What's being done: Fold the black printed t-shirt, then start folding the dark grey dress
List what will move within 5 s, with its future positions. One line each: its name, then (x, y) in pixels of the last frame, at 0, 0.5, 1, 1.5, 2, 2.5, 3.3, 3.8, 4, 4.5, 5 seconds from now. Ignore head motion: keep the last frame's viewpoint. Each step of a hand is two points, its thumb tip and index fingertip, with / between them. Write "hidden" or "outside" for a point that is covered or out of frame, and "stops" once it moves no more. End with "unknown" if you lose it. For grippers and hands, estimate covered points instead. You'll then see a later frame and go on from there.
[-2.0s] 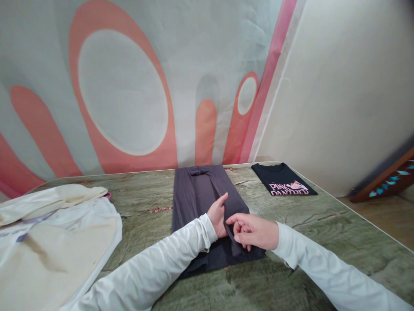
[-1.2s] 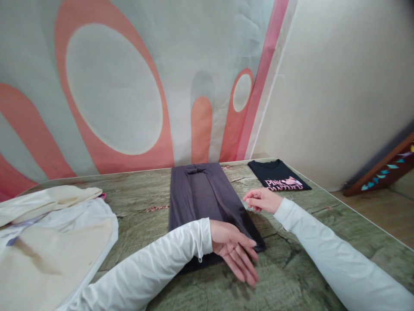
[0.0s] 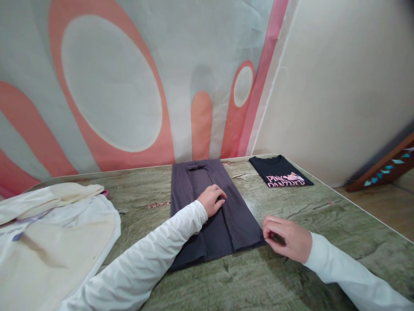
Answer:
left hand: (225, 202)/(227, 200) (222, 221)/(230, 218) (231, 228)/(235, 227) (239, 235)/(247, 230) (242, 239)/(251, 233) (241, 241)/(247, 239) (241, 216)/(236, 214) (230, 207)/(225, 199) (230, 209)/(227, 200) stops
right hand: (271, 239)/(269, 241) (270, 246)/(265, 243) (266, 242)/(261, 241) (265, 241)/(260, 242) (274, 238)/(266, 240) (276, 242)/(267, 242) (232, 195)/(223, 188) (234, 189)/(229, 185) (232, 185)/(232, 186) (230, 182)/(232, 183) (228, 182)/(233, 184)

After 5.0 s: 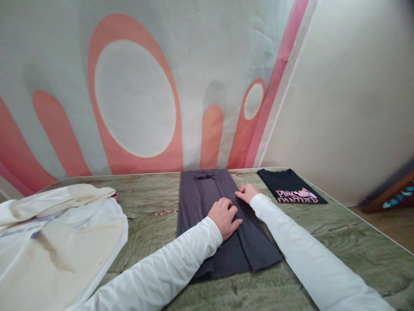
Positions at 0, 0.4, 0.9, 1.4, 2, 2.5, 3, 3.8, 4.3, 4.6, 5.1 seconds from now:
dark grey dress: (217, 213) (217, 213) (217, 213) (217, 213) (217, 213) (217, 215) (218, 216) (215, 229) stops
left hand: (243, 222)/(237, 214) (242, 223)/(238, 207) (242, 221)/(236, 206) (247, 233)/(248, 219) (237, 217)/(229, 202) (224, 210)/(223, 198) (205, 212)/(204, 197) (201, 223)/(198, 209) (211, 187)/(216, 186) (212, 183)/(215, 183) (215, 189)/(219, 190)
right hand: (237, 193)/(242, 196) (238, 196)/(246, 201) (241, 204)/(250, 208) (249, 212)/(254, 213) (231, 197)/(228, 187) (230, 200)/(227, 191) (226, 205)/(222, 195) (235, 225)/(229, 214) (231, 234)/(239, 240) (232, 244)/(242, 246) (238, 240)/(242, 244)

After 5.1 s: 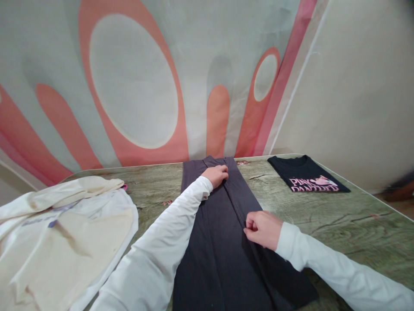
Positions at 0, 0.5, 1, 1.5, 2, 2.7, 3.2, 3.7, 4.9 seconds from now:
left hand: (222, 178)/(226, 180) (224, 178)/(229, 176) (226, 179)/(230, 179) (227, 184)/(237, 179) (224, 184)/(232, 182) (233, 188)/(225, 194) (233, 188)/(231, 189) (235, 189)/(232, 187) (236, 174)/(242, 175)
right hand: (248, 230)/(251, 234) (261, 227)/(256, 223) (259, 237)/(244, 225) (257, 241)/(244, 242) (255, 258)/(242, 258) (259, 213)/(251, 207) (254, 213)/(249, 196) (260, 210)/(259, 206) (240, 211)/(243, 214)

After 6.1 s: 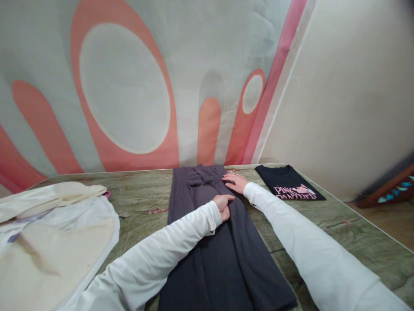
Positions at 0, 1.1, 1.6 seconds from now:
left hand: (235, 199)/(240, 197) (251, 230)/(259, 229) (274, 267)/(284, 286)

